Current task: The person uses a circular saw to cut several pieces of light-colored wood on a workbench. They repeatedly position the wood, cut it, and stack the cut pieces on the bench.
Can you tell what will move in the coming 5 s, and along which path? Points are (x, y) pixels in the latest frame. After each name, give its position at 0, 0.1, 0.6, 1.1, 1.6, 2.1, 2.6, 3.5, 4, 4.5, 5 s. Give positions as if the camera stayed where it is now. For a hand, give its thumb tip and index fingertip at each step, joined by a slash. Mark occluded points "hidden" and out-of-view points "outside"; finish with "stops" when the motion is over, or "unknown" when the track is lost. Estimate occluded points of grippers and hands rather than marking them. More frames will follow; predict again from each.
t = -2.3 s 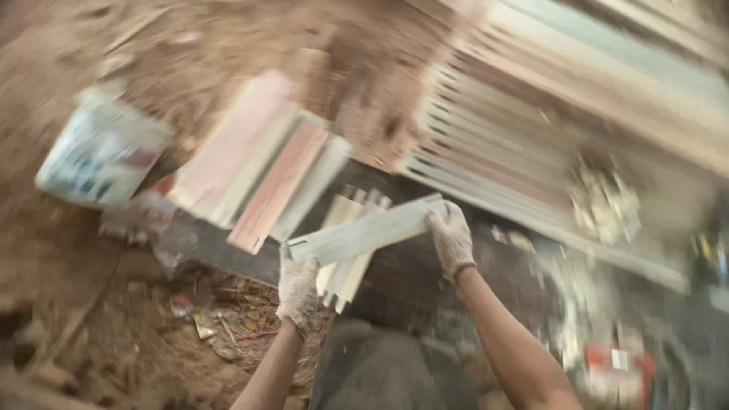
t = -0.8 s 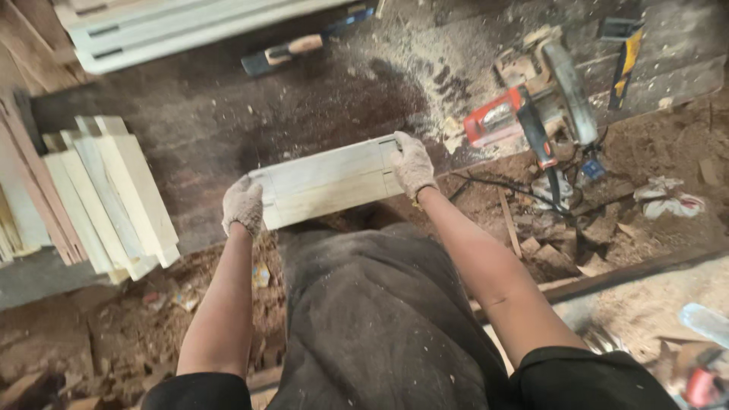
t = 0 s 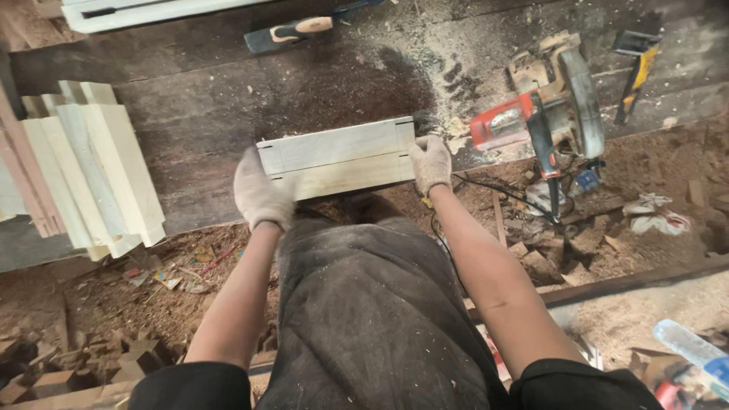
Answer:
pair of pale slotted wooden boards: (337, 158) (335, 162) (330, 162) (333, 162) (331, 160) (357, 158) (369, 155) stops
red circular saw: (540, 114) (540, 114) (540, 114) (540, 114) (540, 114) (540, 114) (544, 117) (435, 217) (436, 216) (434, 211) (432, 205)
left hand: (298, 182)/(264, 154) (332, 197)/(309, 143) (342, 200)/(339, 137) (343, 198)/(339, 137) (342, 197)/(340, 135) (365, 195)/(369, 134) (363, 201)/(367, 135) (362, 192)/(370, 138) stops
right hand: (410, 148)/(415, 148) (407, 149)/(413, 147) (425, 127)/(424, 129) (422, 113)/(417, 128) (418, 113)/(414, 125) (527, 148)/(550, 126) (525, 125)/(539, 124) (431, 228)/(430, 229) (430, 225)/(429, 227) (430, 221)/(429, 220) (428, 212)/(429, 211)

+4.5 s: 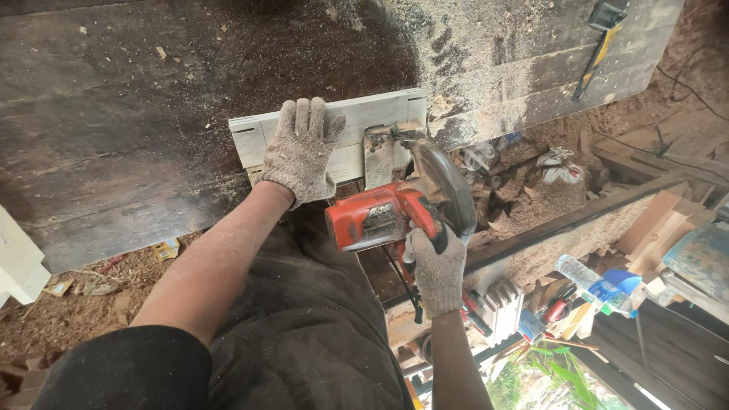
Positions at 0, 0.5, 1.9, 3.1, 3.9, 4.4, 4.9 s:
red circular saw: (402, 200) (403, 189) (399, 156) (398, 126) (396, 60) (508, 109) (511, 95)
left hand: (329, 187)/(337, 115) (326, 183)/(338, 115) (328, 170)/(333, 119) (331, 175)/(334, 128) (326, 172)/(320, 119) (321, 178)/(327, 115) (324, 186)/(322, 114)
right hand: (417, 233)/(412, 227) (416, 223)/(413, 218) (414, 195)/(412, 188) (414, 167)/(412, 160) (413, 101)/(413, 98) (488, 137)/(498, 132) (485, 105)/(499, 101)

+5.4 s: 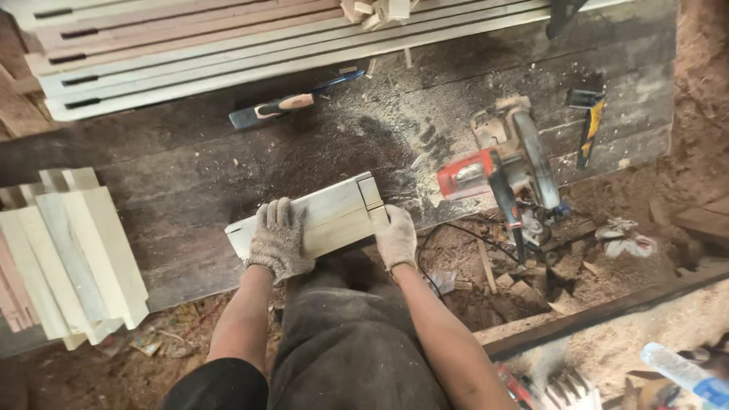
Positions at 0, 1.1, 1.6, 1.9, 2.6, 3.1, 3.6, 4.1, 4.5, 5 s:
pair of pale slotted wooden boards: (308, 223) (308, 228) (323, 224) (322, 233) (325, 197) (303, 223) (301, 223) stops
small pale wood offcut: (379, 218) (415, 160) hidden hidden hidden hidden hidden hidden hidden hidden
left hand: (310, 266)/(298, 208) (307, 262)/(300, 207) (318, 261)/(312, 204) (322, 247)/(315, 197) (370, 179)/(324, 174) (315, 257)/(338, 202) (303, 257)/(312, 201) stops
right hand: (376, 215)/(384, 215) (404, 154)/(416, 151) (389, 92)/(394, 78) (374, 250)/(330, 203) (334, 246)/(352, 216) (377, 211)/(384, 200) (385, 193)/(386, 193) (382, 179)/(378, 187) (388, 173)/(383, 185) (385, 179)/(379, 190)

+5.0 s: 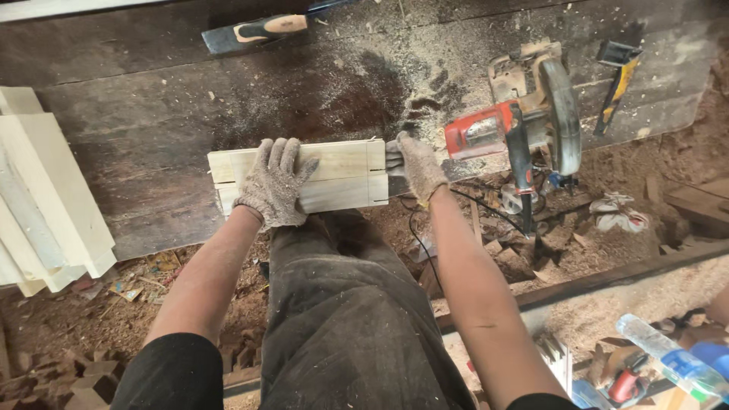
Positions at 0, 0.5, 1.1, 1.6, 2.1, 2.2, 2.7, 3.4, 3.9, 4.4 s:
pair of pale slotted wooden boards: (300, 179) (303, 179) (348, 177) stops
red circular saw: (517, 120) (517, 120) (523, 128) (513, 165) (407, 232) (406, 226) (405, 220) (403, 216) (403, 210) (400, 201)
left hand: (300, 220)/(313, 158) (302, 221)/(316, 160) (348, 223)/(348, 152) (344, 214)/(343, 149) (341, 210)/(345, 151) (342, 209)/(347, 151) (347, 210)/(353, 151) (349, 211)/(353, 150) stops
right hand: (402, 136)/(394, 149) (444, 150)/(438, 148) (499, 142)/(517, 135) (522, 176)/(518, 181) (414, 261)/(414, 260) (417, 256)/(416, 256) (422, 252)/(421, 252) (421, 250)/(421, 244) (421, 244)/(421, 239) (419, 234)/(419, 230)

